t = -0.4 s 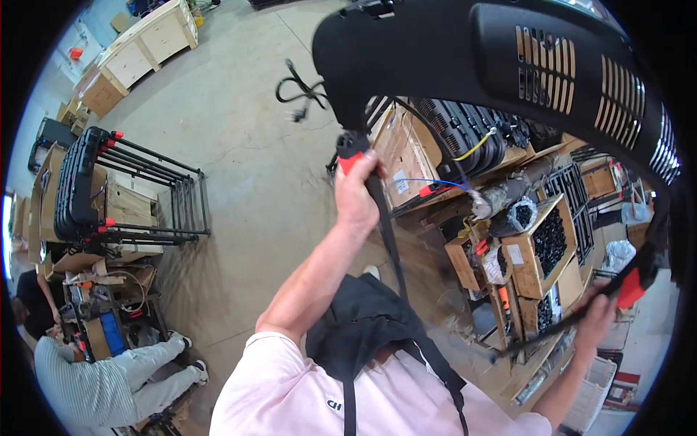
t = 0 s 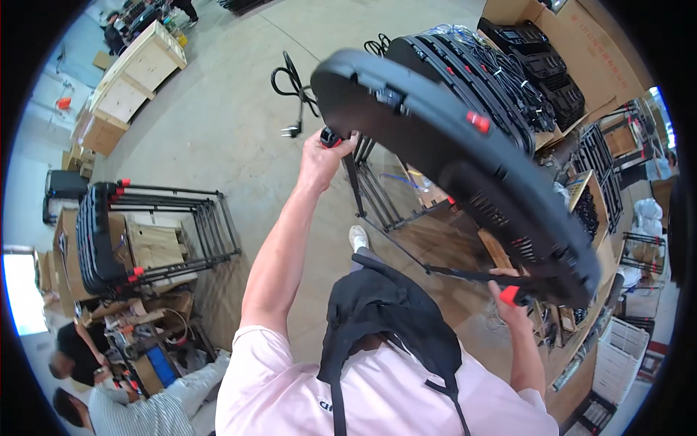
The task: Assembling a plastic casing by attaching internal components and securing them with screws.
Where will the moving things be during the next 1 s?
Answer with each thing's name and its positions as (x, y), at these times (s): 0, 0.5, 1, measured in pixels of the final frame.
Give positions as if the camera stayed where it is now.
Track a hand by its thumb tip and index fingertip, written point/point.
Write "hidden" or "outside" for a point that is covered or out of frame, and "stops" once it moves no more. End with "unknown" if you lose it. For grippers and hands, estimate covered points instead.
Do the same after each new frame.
black treadmill console with folding frame: (463, 174) (395, 166) (427, 166)
left hand: (352, 139)/(348, 133) (338, 120)/(337, 110) (364, 111)/(365, 98)
right hand: (493, 284)/(495, 276) (423, 246)/(433, 240) (424, 247)/(430, 250)

